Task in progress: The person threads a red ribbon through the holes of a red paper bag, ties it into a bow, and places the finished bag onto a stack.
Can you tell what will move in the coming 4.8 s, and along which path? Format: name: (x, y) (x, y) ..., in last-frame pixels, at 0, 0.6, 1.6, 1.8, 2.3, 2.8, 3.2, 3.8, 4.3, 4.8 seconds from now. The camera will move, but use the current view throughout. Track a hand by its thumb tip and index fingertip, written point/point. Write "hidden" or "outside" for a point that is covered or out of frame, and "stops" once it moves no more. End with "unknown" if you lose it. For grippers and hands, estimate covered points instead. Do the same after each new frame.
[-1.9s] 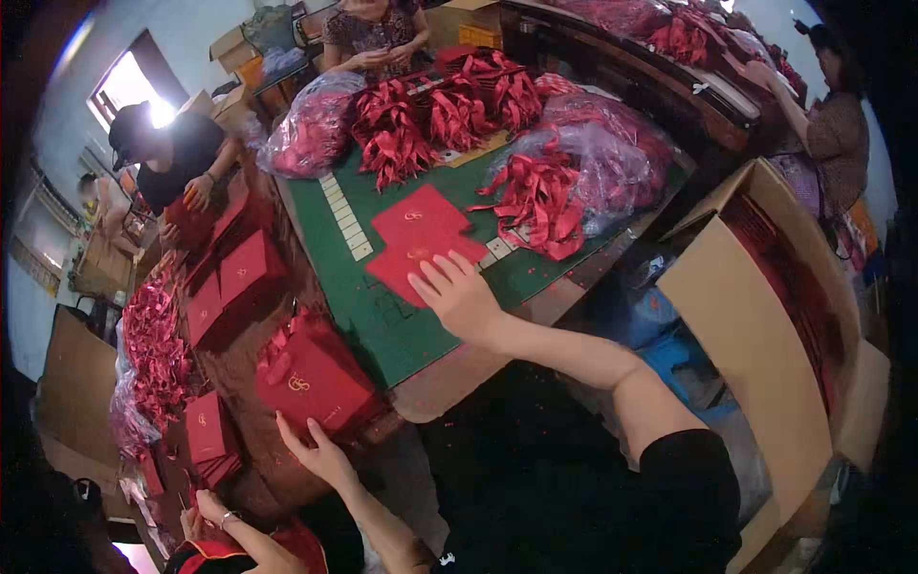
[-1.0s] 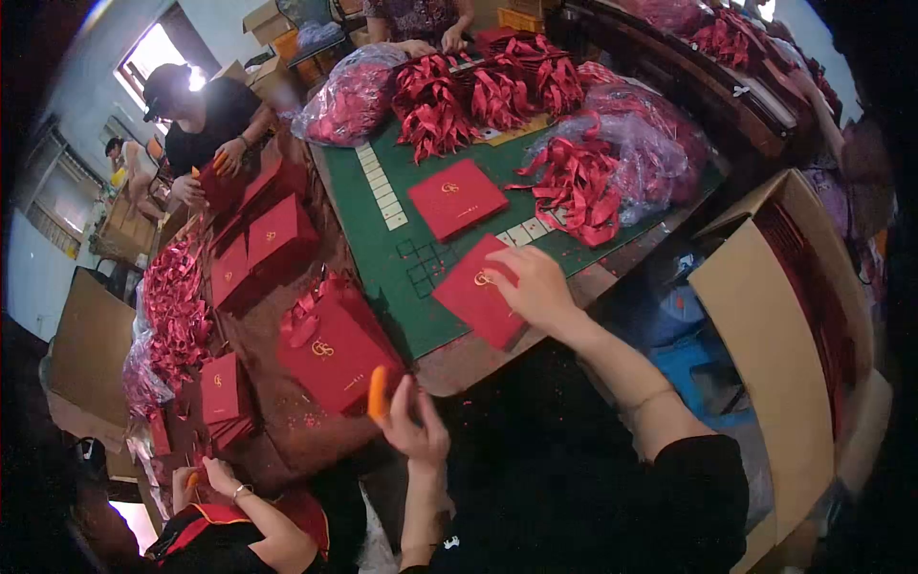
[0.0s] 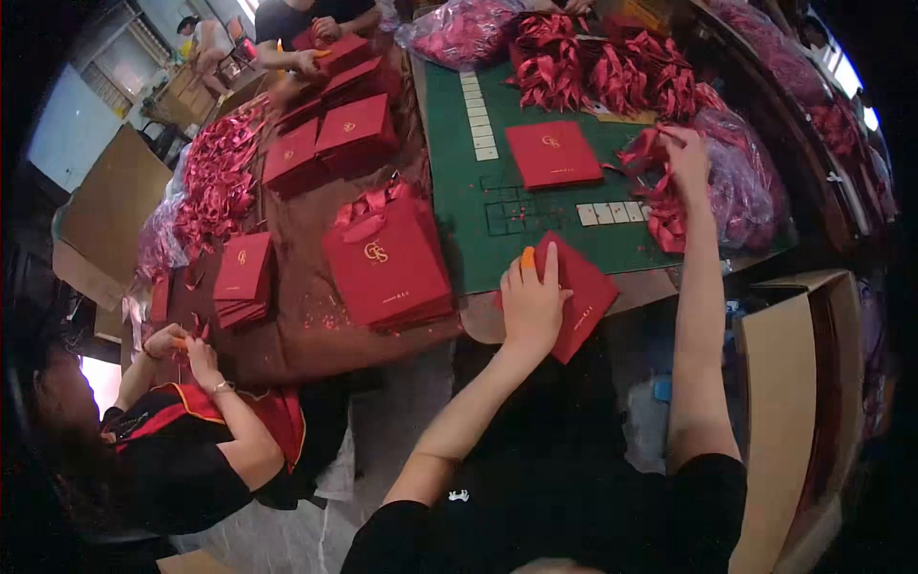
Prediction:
red paper bag with gold logo: (559, 296) (557, 307) (547, 306) (549, 307) (549, 309) (551, 308) (553, 311) stops
red satin ribbon: (663, 143) (702, 122) (595, 252) (594, 252) (579, 255) (574, 253) (572, 254) (578, 256) (576, 252) (558, 285)
red satin ribbon: hidden (627, 163) (579, 211) stops
left hand: (565, 290)/(551, 244) (540, 283)/(515, 260) (514, 284)/(500, 274) (518, 287)/(504, 275) (522, 297)/(519, 276) (526, 297)/(519, 272) (524, 306)/(516, 276) (514, 304)/(524, 284) (512, 308)/(514, 299) (458, 338)/(458, 324)
right hand: (658, 135)/(662, 129) (733, 89)/(723, 94) (564, 246)/(531, 262) (558, 250)/(541, 266) (536, 285)/(531, 278) (528, 287)/(531, 281) (527, 286)/(529, 281) (534, 298)/(540, 286) (548, 263)/(543, 259) (588, 250)/(577, 253)

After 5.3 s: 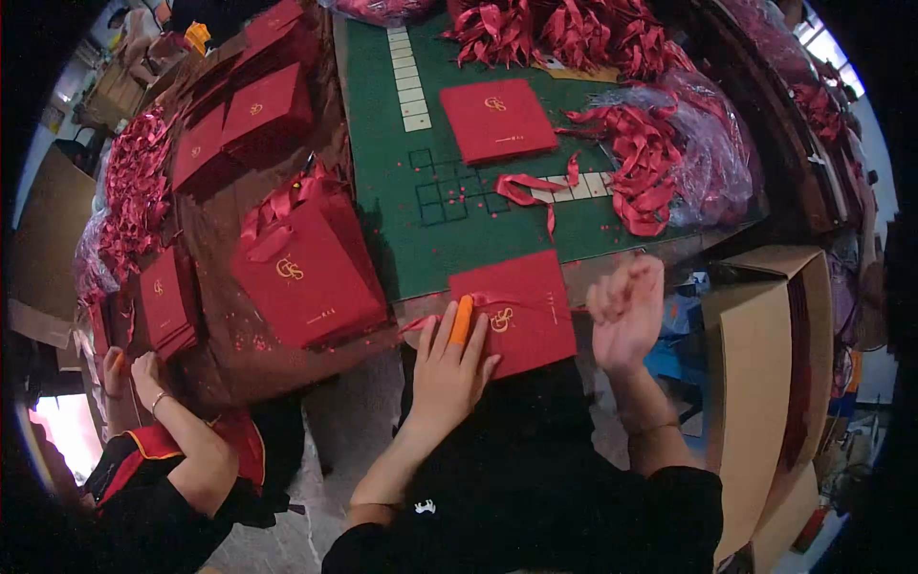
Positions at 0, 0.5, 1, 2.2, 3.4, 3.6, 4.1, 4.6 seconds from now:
red satin ribbon: (495, 298) (499, 289) stops
left hand: (492, 358)/(485, 315) (459, 362)/(466, 345) (464, 360)/(462, 349) (469, 342)/(469, 331) (464, 352)/(469, 340) stops
right hand: (661, 278)/(636, 273) (500, 350)/(496, 338) (502, 362)/(503, 350) (490, 343)/(493, 338) (489, 342)/(494, 337) (494, 355)/(496, 344) (504, 360)/(498, 341) (499, 346)/(497, 341)

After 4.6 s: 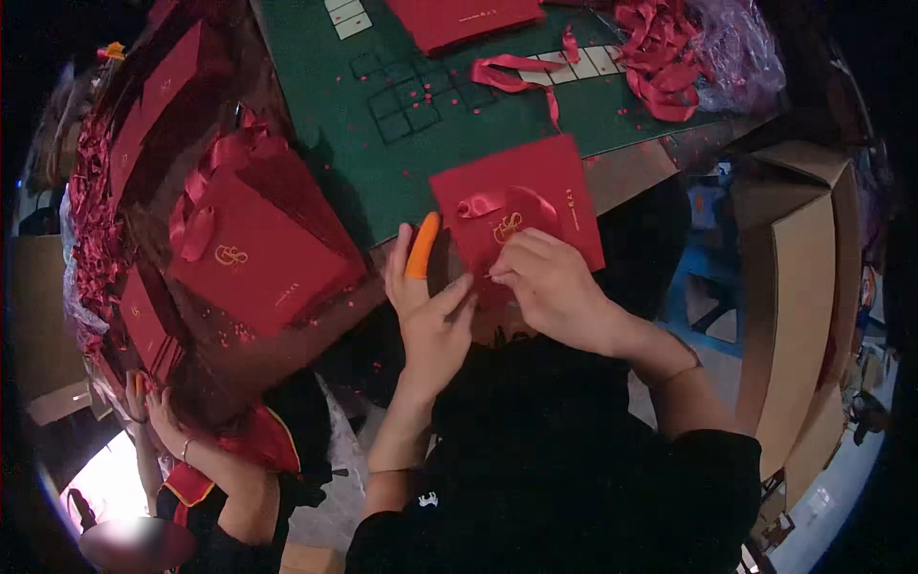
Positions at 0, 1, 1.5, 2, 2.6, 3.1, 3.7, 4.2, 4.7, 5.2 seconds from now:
red paper bag with gold logo: (518, 221) (516, 229) (514, 255) (515, 346) (524, 232) (513, 229) (501, 236) (498, 236) (500, 240) (498, 256)
red satin ribbon: (502, 198) (501, 210) (480, 254) (398, 416) (388, 278) (395, 257) hidden hidden hidden hidden
red satin ribbon: (516, 69) (516, 69) (516, 69) (516, 69) (516, 69) (522, 71) (540, 212) (529, 162) (512, 160) (513, 222)
left hand: (467, 296)/(471, 279) (472, 302)/(467, 282) (429, 313)/(428, 302) (303, 470)/(316, 443) (314, 366)/(311, 330) (445, 302)/(455, 257) (421, 254)/(405, 235) (426, 251)/(416, 240) (432, 257)/(426, 239) (433, 260)/(432, 242)
right hand: (511, 282)/(508, 277) (583, 238)/(579, 200) (602, 249)/(584, 226) (628, 305)/(597, 282) (580, 190)/(572, 156) (594, 23)/(609, 32) (525, 177)/(513, 154) (470, 237)/(462, 226) (457, 253)/(454, 240) (463, 233)/(465, 221)

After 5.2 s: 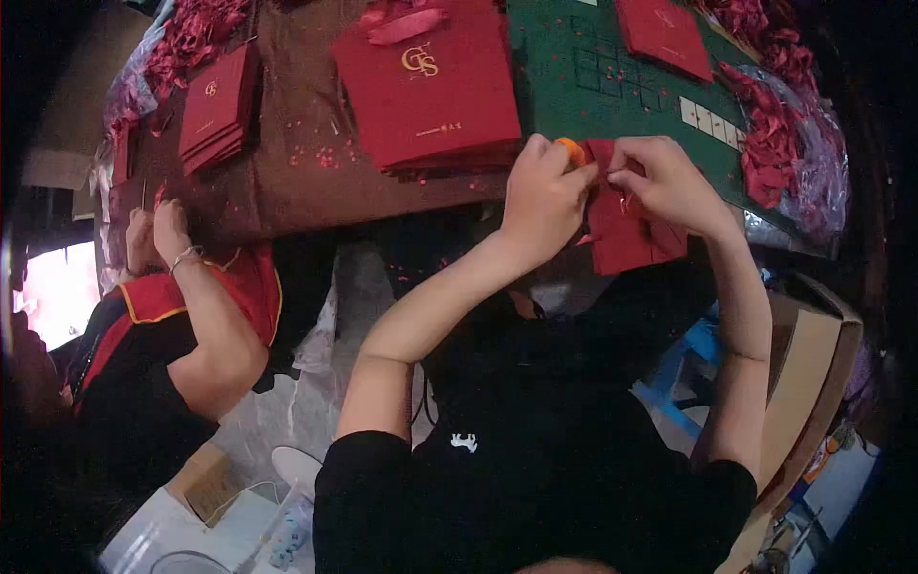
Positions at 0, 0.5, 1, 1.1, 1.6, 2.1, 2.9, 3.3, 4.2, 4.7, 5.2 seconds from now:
red paper bag with gold logo: (634, 208) (639, 213) (652, 208) (651, 207) (651, 205) (649, 214) (625, 209) (635, 211) (649, 193) (668, 197) (663, 195)
red satin ribbon: (635, 201) (638, 213) (640, 176) (644, 174) (658, 173) (674, 165) (634, 189) (622, 183) (659, 212) (664, 174) (667, 178)
left hand: (580, 184)/(592, 168) (591, 193)/(601, 181) (588, 181)/(591, 171) (583, 180)/(591, 172) (589, 168)/(591, 161) (598, 176)/(609, 166) (589, 221)/(588, 206) (541, 242)/(531, 204) (628, 206)/(624, 155) (592, 212)/(604, 188) (583, 238)/(603, 218)
right hand: (617, 177)/(622, 170) (631, 193)/(623, 175) (624, 203)/(629, 159) (622, 206)/(629, 162) (638, 196)/(641, 172) (620, 217)/(635, 189) (630, 194)/(633, 162) (630, 188)/(627, 168) (684, 275)/(679, 271) (665, 197)/(658, 192) (653, 211)/(649, 194)

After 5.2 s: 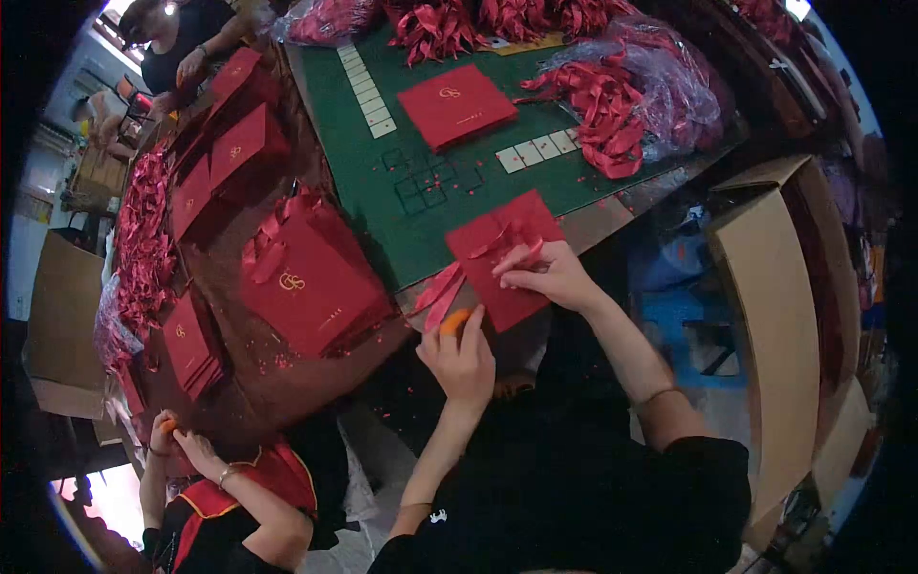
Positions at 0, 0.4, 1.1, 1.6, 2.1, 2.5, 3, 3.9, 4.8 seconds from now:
red paper bag with gold logo: (509, 258) (511, 262) (513, 263) (514, 255) (513, 260) (506, 266) (290, 280) (298, 290) (298, 290)
red satin ribbon: (427, 296) (427, 296) (427, 296) (427, 298) (427, 301) (427, 304) (216, 191) hidden hidden
red satin ribbon: (502, 244) (506, 247) (510, 243) (508, 241) (493, 256) (461, 298) (256, 218) (259, 256) (259, 256)
red paper bag with gold logo: (456, 105) (456, 105) (456, 105) (456, 105) (456, 105) (456, 105) (456, 105) (460, 118) (487, 239)
left hand: (475, 329)/(476, 308) (475, 323)/(476, 309) (489, 318)/(482, 307) (498, 322)/(495, 303) (470, 337)/(467, 331) (405, 390)/(399, 380) (232, 353)/(241, 318) (299, 367)/(265, 368) (476, 235)/(434, 207)
right hand: (506, 278)/(497, 267) (509, 301)/(506, 287) (510, 306)/(507, 297) (508, 310)/(508, 300) (525, 245)/(525, 255) (514, 333)/(500, 296) (286, 211)/(290, 211) (459, 163)/(456, 128) (524, 106)/(520, 100)

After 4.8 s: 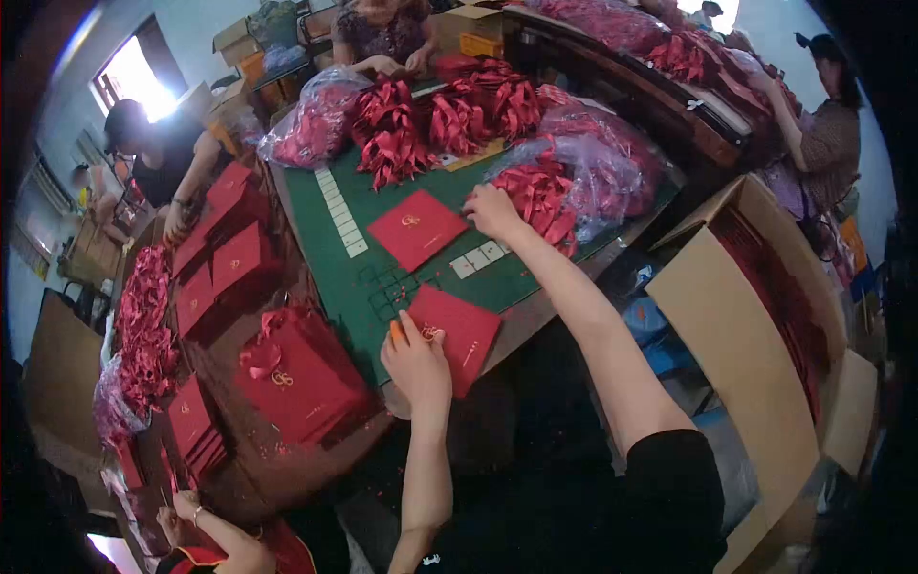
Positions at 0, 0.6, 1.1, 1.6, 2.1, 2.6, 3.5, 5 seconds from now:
red paper bag with gold logo: (449, 336) (455, 355) (438, 353) (439, 352) (445, 353) (443, 351) (470, 350) (470, 344)
red satin ribbon: (495, 197) (527, 122) (468, 258) (423, 362) (426, 366) (437, 368) (485, 354) (478, 386)
left hand: (437, 333)/(401, 314) (429, 357)/(413, 350) (415, 364)/(402, 359) (412, 362)/(395, 347) (418, 363)/(403, 347) (419, 362)/(402, 342) (418, 359)/(417, 354) (454, 382)/(426, 348)
right hand: (471, 217)/(468, 211) (625, 74)/(614, 65) (486, 376)/(485, 365) (414, 354)/(419, 351) (418, 355)/(426, 351) (414, 350)/(427, 346) (441, 350)/(443, 328) (534, 437)/(525, 442)

